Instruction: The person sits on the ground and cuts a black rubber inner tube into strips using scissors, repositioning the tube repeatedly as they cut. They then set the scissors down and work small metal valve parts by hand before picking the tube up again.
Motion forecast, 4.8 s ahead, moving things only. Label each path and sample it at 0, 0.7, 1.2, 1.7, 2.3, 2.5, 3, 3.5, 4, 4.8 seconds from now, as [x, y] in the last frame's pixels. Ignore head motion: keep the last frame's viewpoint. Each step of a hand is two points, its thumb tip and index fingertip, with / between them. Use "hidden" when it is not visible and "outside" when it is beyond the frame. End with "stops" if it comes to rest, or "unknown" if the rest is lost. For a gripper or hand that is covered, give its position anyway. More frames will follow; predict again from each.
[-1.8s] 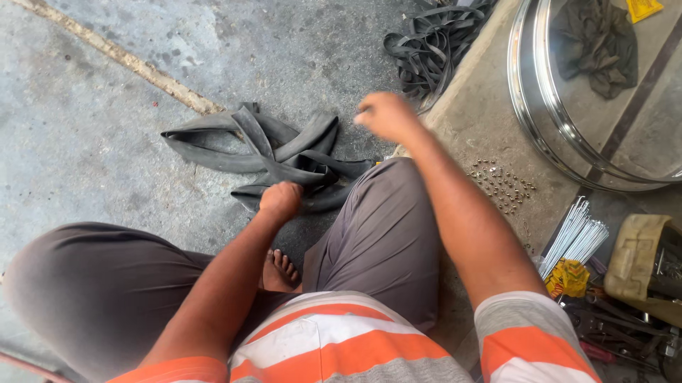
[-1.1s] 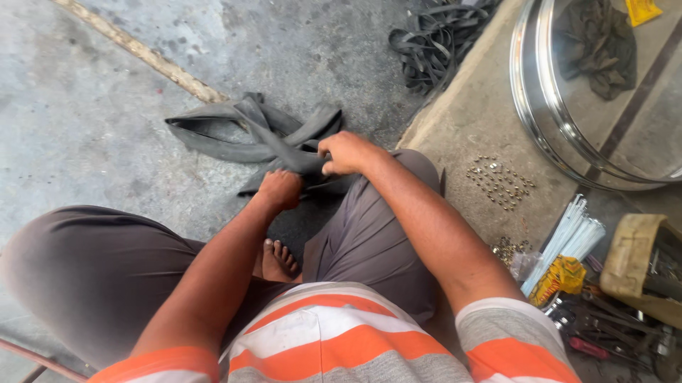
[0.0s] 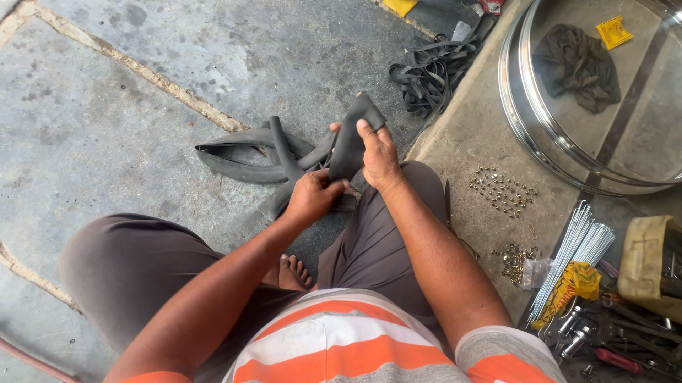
black rubber inner tube: [343, 154] [302, 150] [349, 152] [333, 162] [336, 157] [342, 161] [320, 155] [323, 152] [314, 154] [321, 156]
brass-handled scissors: [448, 204] [448, 204] [448, 204] [448, 204] [448, 204] [448, 204] [448, 204] [448, 204] [446, 226] [445, 247]
left hand: [347, 183]/[341, 178] [272, 109]/[286, 109] [354, 186]/[352, 177] [325, 139]/[321, 146] [340, 160]/[351, 171] [354, 201]/[350, 203] [308, 127]/[317, 130] [315, 141]/[317, 133] [286, 134]/[285, 129] [281, 147]/[285, 134]
right hand: [360, 117]/[352, 97] [312, 192]/[305, 186] [366, 117]/[354, 107] [373, 115]/[333, 127] [347, 129]/[335, 122] [365, 112]/[353, 103] [330, 156]/[318, 161] [331, 148]/[331, 141] [429, 164]/[429, 160] [455, 256]/[456, 242]

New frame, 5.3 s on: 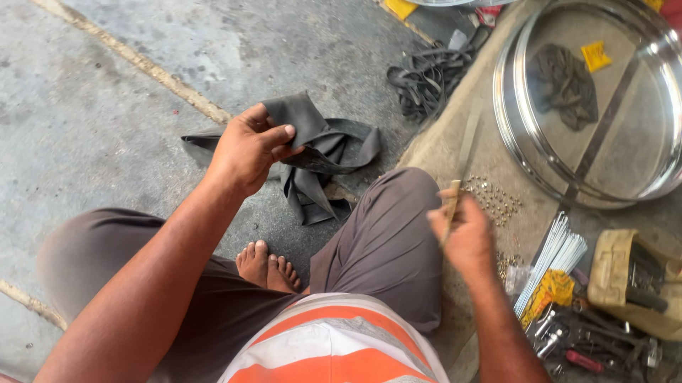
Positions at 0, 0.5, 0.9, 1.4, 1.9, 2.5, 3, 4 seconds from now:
black rubber inner tube: [311, 147] [311, 149] [319, 153] stops
brass-handled scissors: [456, 186] [330, 208] [331, 199] stops
left hand: [290, 127]/[291, 115] [298, 138]/[303, 126] [310, 148]/[314, 140] [315, 146]/[317, 142] [314, 148]/[317, 141] stops
right hand: [430, 220]/[440, 200] [322, 246]/[328, 227] [321, 231]/[331, 220] [324, 232]/[331, 220] [325, 230]/[334, 223] [323, 232]/[333, 223] [322, 233]/[332, 223] [322, 233]/[335, 230]

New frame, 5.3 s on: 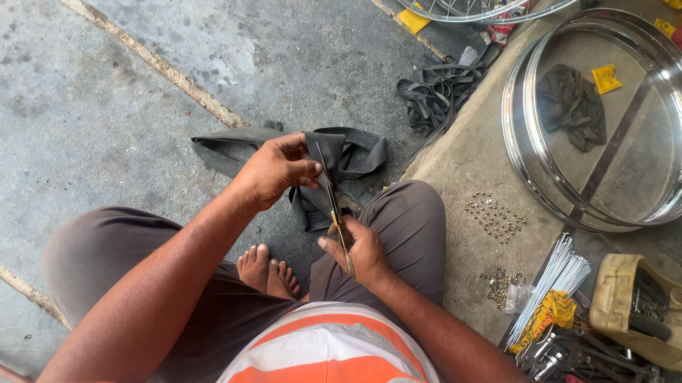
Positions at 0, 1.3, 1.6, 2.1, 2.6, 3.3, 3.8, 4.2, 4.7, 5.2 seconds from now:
left hand: [317, 165]/[322, 152] [314, 157]/[318, 147] [319, 170]/[324, 148] [314, 159]/[319, 143] [312, 158]/[316, 144] [310, 157]/[315, 138] [315, 162]/[320, 143] [310, 156]/[317, 144] [315, 162]/[320, 138] [312, 159]/[315, 145]

